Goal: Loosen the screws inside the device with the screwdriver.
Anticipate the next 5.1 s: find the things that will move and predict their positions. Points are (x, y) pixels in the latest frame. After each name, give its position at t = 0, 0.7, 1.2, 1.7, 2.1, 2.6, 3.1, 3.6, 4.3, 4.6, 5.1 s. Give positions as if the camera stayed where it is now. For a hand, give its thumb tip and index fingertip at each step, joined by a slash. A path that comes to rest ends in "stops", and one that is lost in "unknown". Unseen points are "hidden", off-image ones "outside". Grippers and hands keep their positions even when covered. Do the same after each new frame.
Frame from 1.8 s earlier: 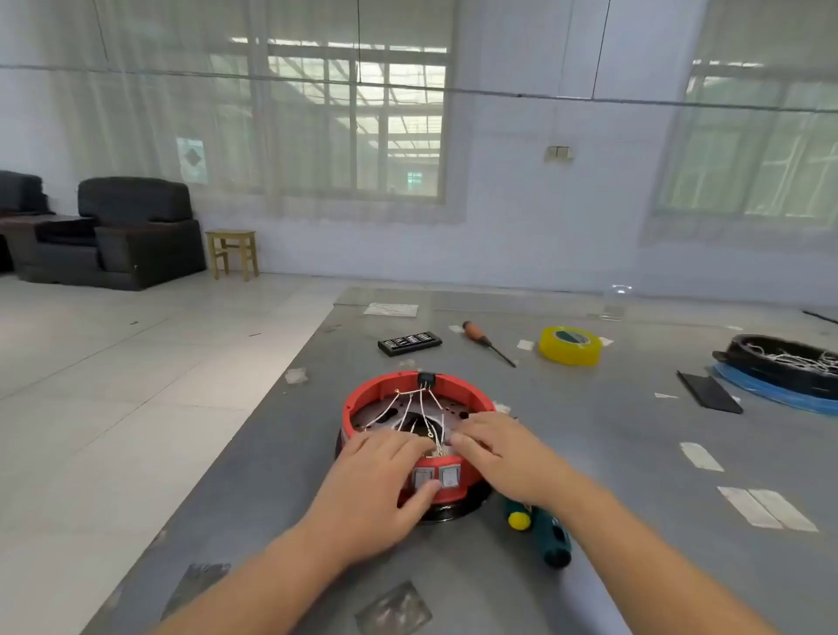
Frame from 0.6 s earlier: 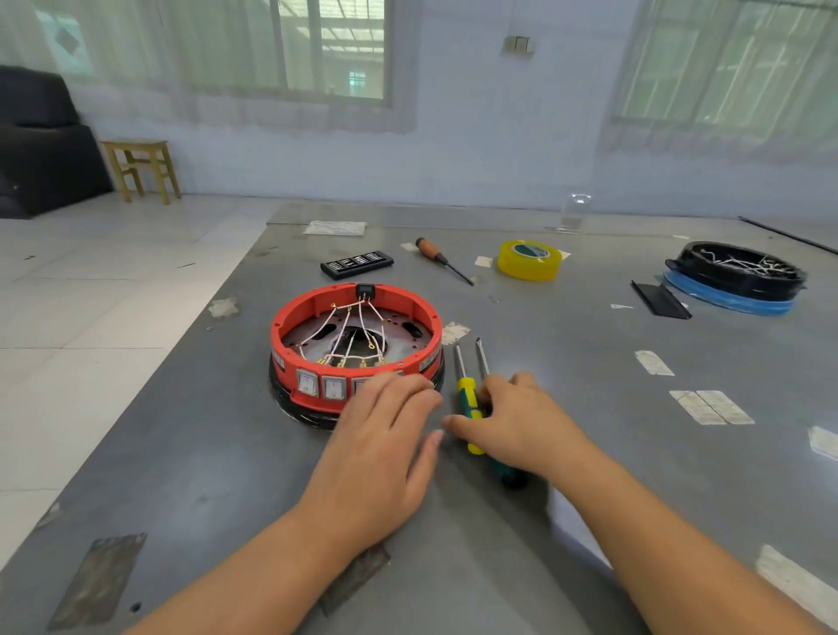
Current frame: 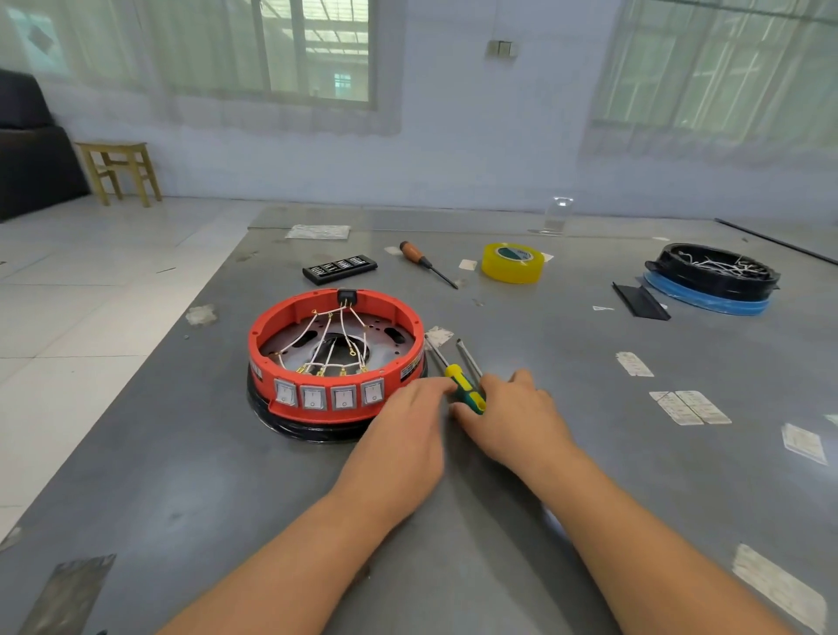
round red and black device: (337, 361) (337, 361) (337, 361) (337, 361) (337, 361) (331, 356) (324, 325) (318, 256) (265, 273) (271, 281) (280, 280)
teal-handled screwdriver: (487, 395) (516, 340) (479, 359) (395, 393) stops
yellow and green screwdriver: (461, 384) (491, 335) (470, 331) (490, 339) (526, 332) (530, 338) stops
left hand: (428, 418)/(449, 384) (354, 405)/(356, 372) (350, 399)/(344, 364) (350, 399)/(344, 364) (349, 400)/(344, 363) (349, 413)/(323, 351) (338, 402)/(324, 352) (326, 356)/(266, 284) (297, 354)/(264, 333) (301, 355)/(262, 337) (311, 356)/(276, 332)
right hand: (452, 400)/(484, 395) (478, 349)/(517, 350) (476, 347)/(467, 328) (482, 346)/(486, 328) (536, 351)/(523, 335) (428, 337)/(427, 338) (411, 316)/(415, 323) (381, 310)/(408, 284) (358, 311)/(360, 307) (352, 328)/(357, 317) (355, 327)/(366, 322)

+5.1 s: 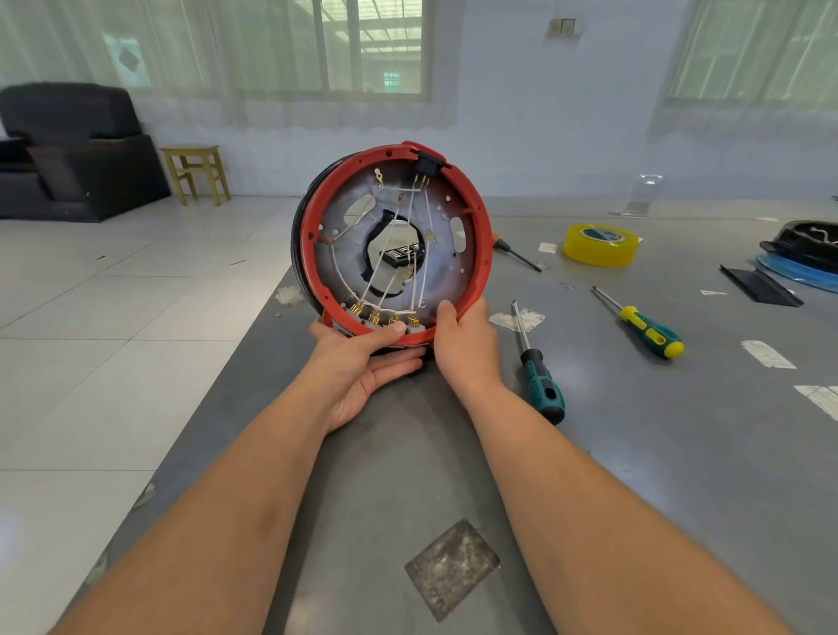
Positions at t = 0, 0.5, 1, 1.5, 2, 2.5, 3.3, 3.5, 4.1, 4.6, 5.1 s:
round red and black device: (393, 246) (385, 248) (385, 239) (397, 239) (394, 239) (389, 240) (394, 240) (394, 241) (396, 239) (412, 242) (387, 239)
teal-handled screwdriver: (534, 361) (534, 361) (534, 361) (539, 363) (545, 351) (537, 326) (537, 355) (535, 356) (532, 358) (528, 360) (520, 362)
left hand: (409, 332)/(370, 309) (403, 330)/(361, 312) (403, 321)/(354, 304) (412, 317)/(365, 301) (412, 310)/(365, 296) (403, 309)/(358, 294) (402, 323)/(344, 282) (402, 323)/(345, 282) (401, 323)/(340, 283) (404, 328)/(354, 286) (396, 324)/(347, 294)
right hand: (450, 304)/(458, 300) (446, 300)/(446, 306) (434, 298)/(451, 286) (524, 362)/(535, 357) (530, 337)/(529, 348) (537, 323)/(518, 311) (527, 349)/(514, 347) (527, 350)/(511, 347) (523, 351)/(508, 348) (519, 353)/(511, 360) (510, 354)/(515, 364)

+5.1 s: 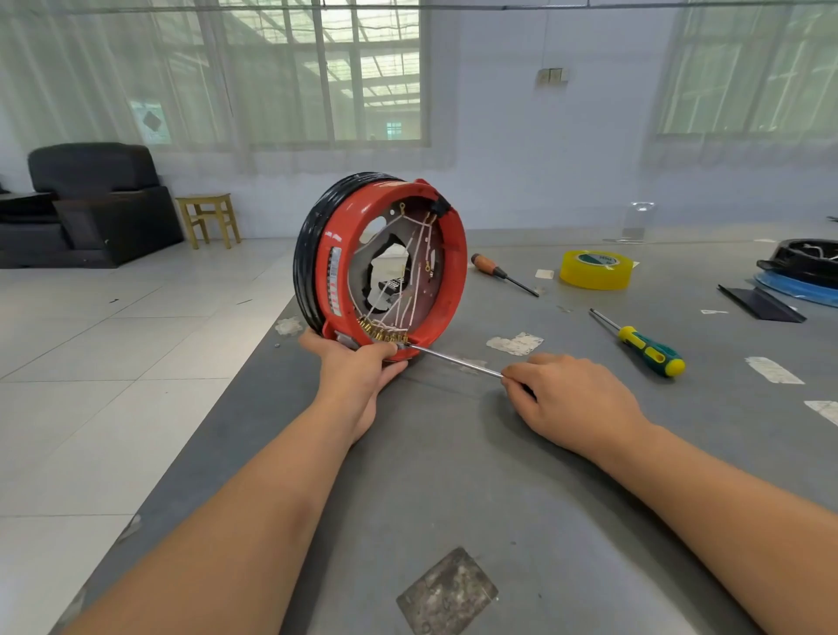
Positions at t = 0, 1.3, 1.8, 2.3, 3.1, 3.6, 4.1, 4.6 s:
round red and black device: (381, 266) (365, 267) (382, 269) (390, 270) (361, 268) (359, 268) (376, 271) (366, 272)
teal-handled screwdriver: (511, 378) (505, 372) (512, 371) (514, 374) (500, 373) stops
left hand: (391, 349)/(343, 320) (378, 337)/(333, 315) (383, 342)/(346, 308) (386, 347)/(348, 306) (378, 338)/(350, 322) (373, 333)/(351, 328) (367, 337)/(363, 334) (366, 349)/(357, 346)
right hand: (505, 375)/(512, 386) (501, 367)/(505, 376) (510, 367)/(505, 373) (513, 370)/(505, 378) (497, 368)/(503, 389) (493, 369)/(497, 385) stops

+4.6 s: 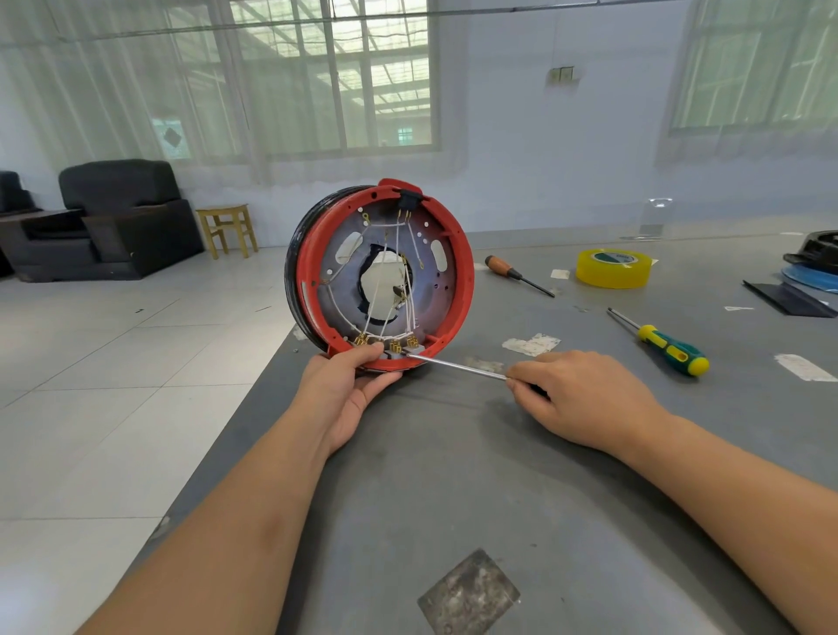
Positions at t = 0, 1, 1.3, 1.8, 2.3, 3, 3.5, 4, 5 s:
round red and black device: (381, 276) (389, 277) (392, 278) (383, 276) (353, 274) (345, 274) (373, 274) (387, 274) (357, 272)
teal-handled screwdriver: (515, 380) (512, 384) (514, 383) (512, 375) (498, 380) (488, 381) (508, 377) (512, 377) (497, 376)
left hand: (382, 353)/(373, 350) (387, 361)/(360, 342) (389, 364)/(351, 329) (388, 363)/(357, 333) (381, 349)/(365, 346) (379, 342)/(361, 346) (377, 354)/(361, 340) (381, 357)/(367, 339) (383, 340)/(379, 338)
right hand: (511, 377)/(512, 383) (507, 380)/(510, 389) (511, 380)/(512, 393) (509, 370)/(512, 378) (492, 377)/(506, 388) (484, 381)/(499, 391) (505, 371)/(516, 381) (510, 374)/(514, 383) (494, 373)/(510, 391)

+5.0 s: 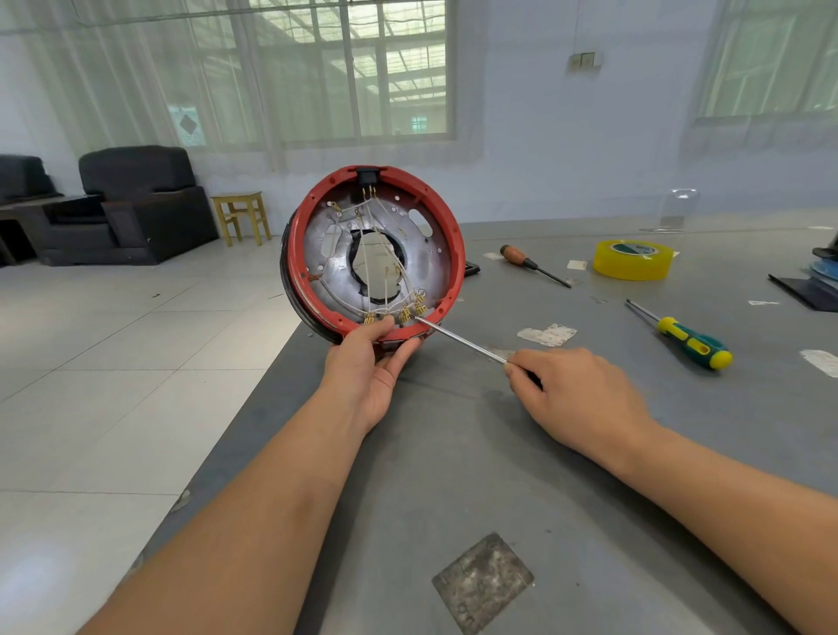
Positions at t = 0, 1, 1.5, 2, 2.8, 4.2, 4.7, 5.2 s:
round red and black device: (373, 257) (385, 265) (388, 264) (392, 265) (402, 266) (371, 262) (377, 262) (387, 262)
left hand: (399, 326)/(394, 324) (377, 338)/(378, 336) (380, 340)/(367, 330) (386, 337)/(368, 330) (387, 342)/(360, 324) (380, 335)/(379, 332) stops
right hand: (511, 360)/(526, 379) (519, 367)/(537, 379) (518, 369)/(532, 380) (512, 374)/(526, 386) (516, 375)/(524, 391) (523, 378)/(532, 381) (513, 368)/(523, 378) (514, 369)/(521, 377)

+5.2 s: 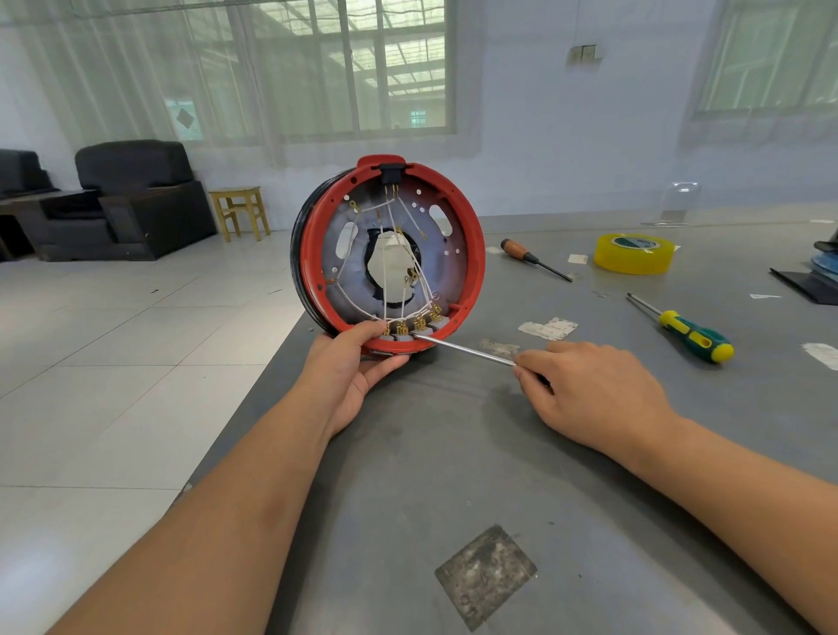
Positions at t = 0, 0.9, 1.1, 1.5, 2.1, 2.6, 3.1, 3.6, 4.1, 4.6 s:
round red and black device: (388, 255) (370, 254) (374, 256) (394, 257) (402, 261) (401, 261) (369, 255) (370, 255) (383, 255) (380, 253)
left hand: (385, 329)/(380, 327) (388, 322)/(389, 324) (387, 316)/(375, 321) (381, 304)/(363, 311) (381, 343)/(377, 334) (382, 349)/(379, 332) (377, 342)/(381, 334) (378, 339)/(381, 332) (381, 343)/(380, 333) (383, 340)/(388, 334)

